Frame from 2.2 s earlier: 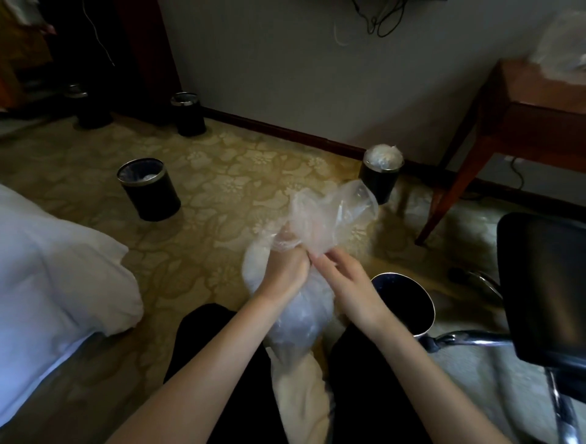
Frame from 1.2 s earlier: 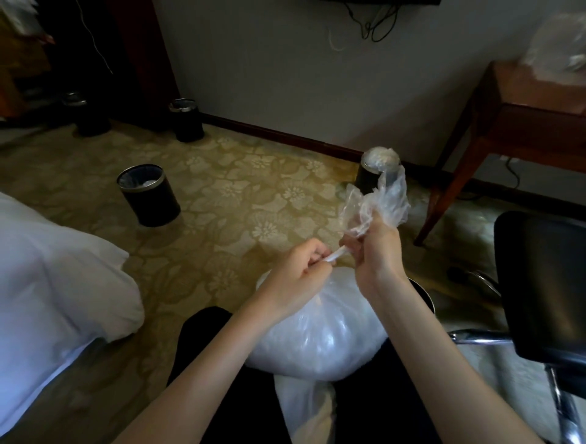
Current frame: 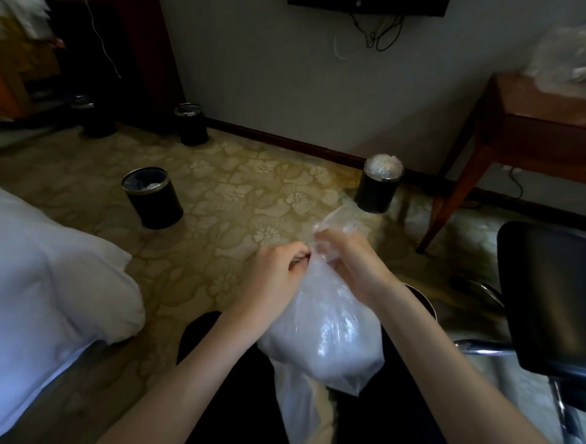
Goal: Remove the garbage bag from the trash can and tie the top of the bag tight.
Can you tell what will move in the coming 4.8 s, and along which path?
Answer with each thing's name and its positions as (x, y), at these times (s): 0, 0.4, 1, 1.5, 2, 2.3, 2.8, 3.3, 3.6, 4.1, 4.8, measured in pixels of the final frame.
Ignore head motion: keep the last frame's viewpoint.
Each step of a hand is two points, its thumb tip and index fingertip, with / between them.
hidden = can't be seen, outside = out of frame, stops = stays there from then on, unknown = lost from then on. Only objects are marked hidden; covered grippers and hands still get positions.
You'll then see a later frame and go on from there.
translucent white garbage bag: (322, 316) (323, 326) (326, 372) (300, 340) (290, 346) (293, 326) (310, 313) (303, 318) (309, 311) (318, 247) (254, 201)
left hand: (305, 257)/(313, 251) (308, 264)/(315, 255) (308, 294)/(307, 291) (293, 289)/(293, 297) (283, 302)/(270, 306) (307, 266)/(302, 269) (306, 277)/(300, 286) (318, 264)/(325, 272) (314, 261)/(331, 275) (295, 239)/(318, 257) (270, 222)/(270, 217)
right hand: (315, 236)/(310, 245) (317, 272)/(312, 257) (316, 279)/(298, 278) (307, 283)/(298, 270) (302, 288)/(298, 278) (314, 263)/(305, 244) (322, 265)/(314, 247) (331, 261)/(326, 240) (333, 268)/(330, 252) (321, 263)/(326, 252) (268, 229)/(267, 227)

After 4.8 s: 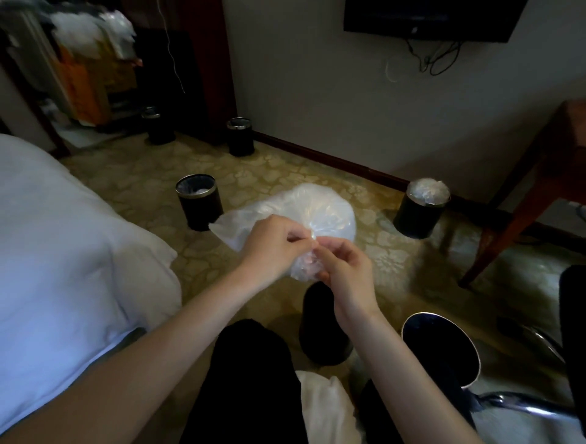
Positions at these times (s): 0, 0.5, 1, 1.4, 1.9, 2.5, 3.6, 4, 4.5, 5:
translucent white garbage bag: (302, 218) (265, 205) (279, 204) (292, 213) (227, 174) (146, 47) outside outside outside outside
left hand: (315, 240)/(315, 235) (284, 225)/(284, 221) (300, 229)/(294, 228) (316, 233)/(299, 246) (244, 191)/(239, 196) (129, 39)/(133, 49) outside outside outside outside
right hand: (313, 246)/(312, 244) (281, 236)/(281, 230) (294, 239)/(292, 234) (308, 248)/(305, 243) (242, 208)/(239, 205) (140, 56)/(133, 50) outside outside outside outside

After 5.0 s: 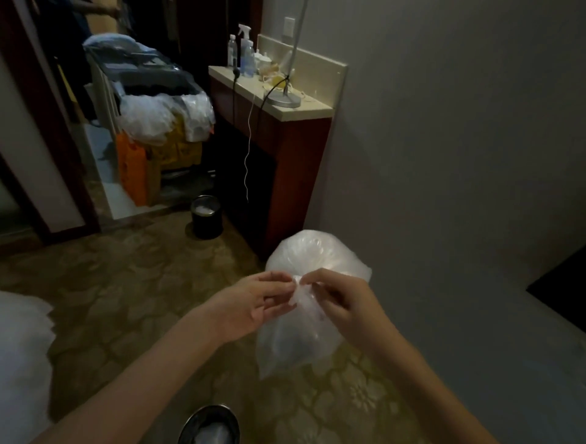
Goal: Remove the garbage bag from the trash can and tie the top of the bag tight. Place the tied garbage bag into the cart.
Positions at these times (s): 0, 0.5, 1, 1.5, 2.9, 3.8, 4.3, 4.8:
translucent white garbage bag: (307, 298) (286, 193) (270, 163) (238, 129) (164, 69) (147, 93) (147, 93) hidden
left hand: (292, 287)/(298, 280) (282, 180)/(277, 174) (271, 142)/(268, 135) (228, 107)/(221, 101) (152, 54)/(150, 49) (147, 75)/(148, 76) (194, 66)/(195, 68) (237, 86)/(236, 86)
right hand: (312, 286)/(299, 286) (289, 178)/(283, 175) (274, 139)/(270, 132) (232, 105)/(231, 105) (160, 51)/(160, 50) (156, 77)/(157, 80) (194, 70)/(194, 71) (231, 88)/(232, 88)

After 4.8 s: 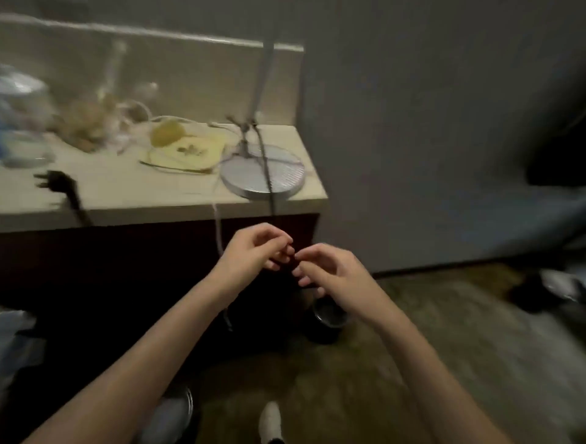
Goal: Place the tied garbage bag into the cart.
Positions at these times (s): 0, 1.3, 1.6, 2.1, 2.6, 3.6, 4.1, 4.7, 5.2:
black trash can shell with metal rim: (536, 293) (536, 293) (536, 293) (536, 293) (536, 293) (536, 293) (536, 293) (536, 293) (554, 300)
left hand: (284, 242)/(290, 245) outside outside outside outside outside outside outside (566, 292)/(566, 298)
right hand: (300, 264)/(294, 260) outside outside outside outside outside outside outside outside

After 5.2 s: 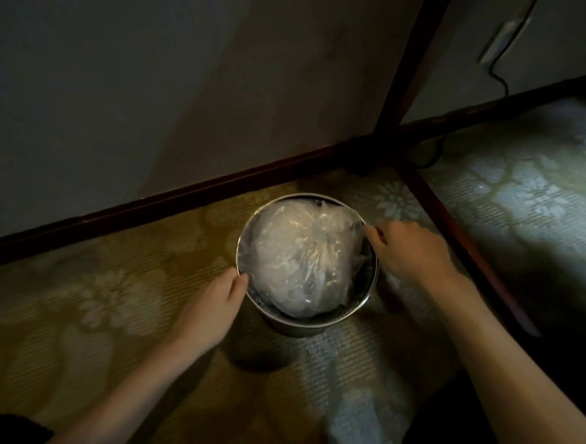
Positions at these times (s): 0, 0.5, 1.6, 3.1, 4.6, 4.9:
translucent white garbage bag: (305, 257) (305, 257) (305, 257) (303, 270) (311, 267) (308, 257)
black trash can shell with metal rim: (307, 270) (306, 281) (53, 309) outside stops
left hand: (246, 274)/(243, 297) (250, 275)/(240, 302) outside (242, 247)/(229, 257) (212, 276)/(184, 269) (173, 209)/(171, 237)
right hand: (365, 224)/(377, 241) (372, 241)/(386, 254) (142, 245)/(153, 256) (351, 294)/(357, 305) (473, 180)/(461, 186) (511, 150)/(511, 153)

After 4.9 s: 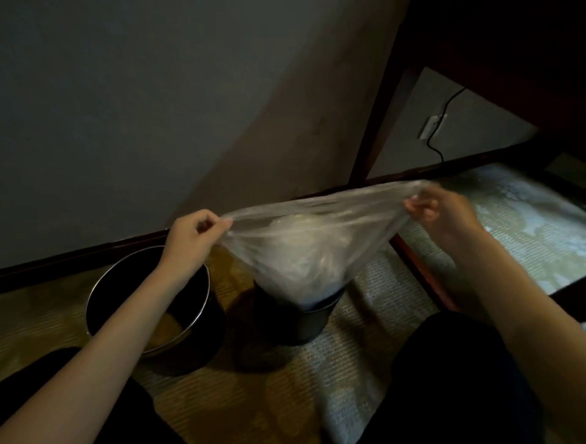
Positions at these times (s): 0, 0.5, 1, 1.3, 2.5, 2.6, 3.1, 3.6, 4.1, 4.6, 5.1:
translucent white garbage bag: (307, 247) (305, 242) (300, 242) (314, 253) (279, 212) (276, 221) (285, 229) (319, 223) (303, 224) (301, 240) (280, 248)
left hand: (231, 216)/(228, 232) (224, 235)/(217, 235) (223, 206)/(225, 222) (273, 206)/(279, 220) (261, 79)/(265, 102) (265, 85)/(278, 112) (308, 141)/(282, 115) (300, 174)/(305, 182) (296, 123)/(304, 140) (317, 143)/(310, 160) (261, 138)/(273, 148)
right hand: (415, 190)/(415, 191) (424, 162)/(430, 165) (406, 163)/(401, 159) (373, 220)/(377, 228) (318, 89)/(290, 102) (307, 94)/(278, 112) (299, 117)/(281, 128) (311, 82)/(284, 98) (308, 150)/(316, 173) (303, 161)/(289, 171) (280, 210)/(291, 183)

